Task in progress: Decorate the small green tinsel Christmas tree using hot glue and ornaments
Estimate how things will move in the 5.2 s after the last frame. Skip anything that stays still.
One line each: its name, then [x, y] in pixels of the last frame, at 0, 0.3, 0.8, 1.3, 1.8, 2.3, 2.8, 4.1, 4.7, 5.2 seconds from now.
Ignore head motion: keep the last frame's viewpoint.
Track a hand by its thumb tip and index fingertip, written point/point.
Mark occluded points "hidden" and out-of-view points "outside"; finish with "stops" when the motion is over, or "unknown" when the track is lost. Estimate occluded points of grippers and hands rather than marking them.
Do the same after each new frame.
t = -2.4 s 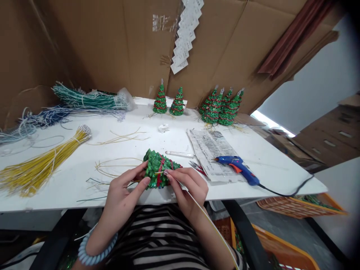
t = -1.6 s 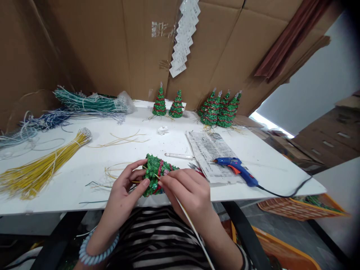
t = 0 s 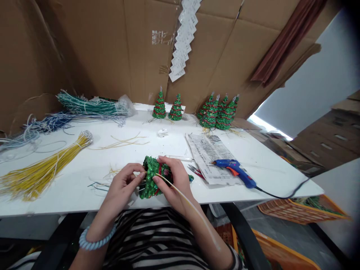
green tinsel Christmas tree: [157, 178] [157, 177] [156, 176] [155, 171] [157, 177] [158, 177] [156, 177] [164, 177] stops
long yellow wire strand: [183, 195] [139, 170] [114, 168] [118, 172] [122, 163] [116, 171] [107, 181] stops
blue hot glue gun: [233, 168] [233, 168] [233, 168] [233, 168] [233, 168] [233, 168] [233, 168] [232, 166] [237, 164] [285, 170]
left hand: [147, 172]/[145, 174] [104, 165]/[101, 165] [90, 170]/[83, 169] [119, 165]/[115, 166] [134, 165]/[130, 163] [145, 171]/[147, 176] [148, 172]/[150, 178] stops
right hand: [156, 176]/[157, 159] [157, 175]/[154, 166] [152, 200]/[149, 190] [132, 194]/[133, 173] [168, 174]/[163, 169] [169, 179]/[165, 178] [160, 176]/[157, 180] [230, 164]/[242, 165] [235, 170]/[243, 170] [262, 169]/[274, 171]

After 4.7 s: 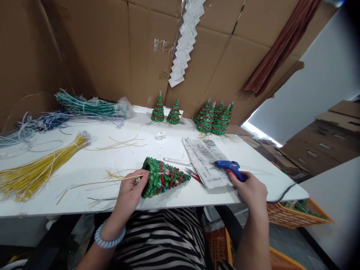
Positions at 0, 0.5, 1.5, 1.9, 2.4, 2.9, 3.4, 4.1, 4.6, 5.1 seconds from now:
long yellow wire strand: [105, 181] [104, 183] [103, 194] stops
blue hot glue gun: [231, 168] [274, 174] [197, 191] [195, 191] [197, 194] [220, 174] [218, 179] [197, 177] stops
right hand: [229, 173]/[237, 174] [254, 172]/[264, 174] [193, 182]/[196, 184] [194, 183]/[196, 185] [195, 183]/[197, 187] [211, 173]/[219, 173] [205, 177]/[213, 173] [197, 176]/[199, 171] [198, 176]/[198, 173] [196, 175]/[199, 169]

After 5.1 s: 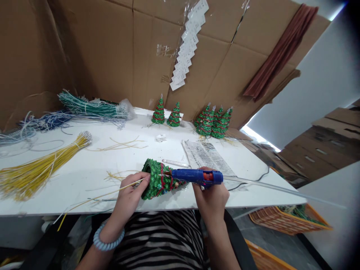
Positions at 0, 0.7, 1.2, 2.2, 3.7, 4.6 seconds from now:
long yellow wire strand: [104, 195] [104, 195] [105, 193] [103, 186] stops
blue hot glue gun: [197, 177] [211, 175] [232, 171] [230, 174] stops
translucent white stick: [175, 163] [175, 163] [175, 163] [175, 163] [176, 163] [192, 148]
left hand: [147, 177]/[150, 178] [149, 177]/[150, 178] [149, 175]/[151, 179] [155, 175]/[151, 178] [155, 180]/[154, 178] [155, 178]/[153, 176]
right hand: [196, 178]/[199, 172] [204, 179]/[209, 184] [228, 175]/[235, 180] [197, 171]/[196, 168] [188, 163]/[183, 160] [185, 151]/[183, 154]

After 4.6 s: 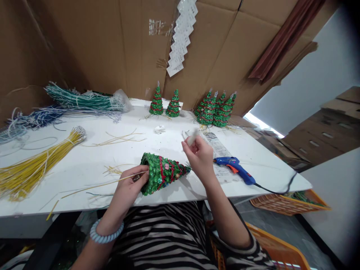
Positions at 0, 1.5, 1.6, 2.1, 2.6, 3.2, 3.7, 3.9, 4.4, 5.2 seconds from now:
translucent white stick: [192, 139] [189, 162] stops
right hand: [184, 142]/[183, 145] [170, 153]/[169, 166] [169, 154]/[168, 167] [170, 154]/[169, 167] [171, 154]/[169, 167] [173, 154]/[169, 165] [169, 155]/[168, 168] [173, 154]/[170, 166] stops

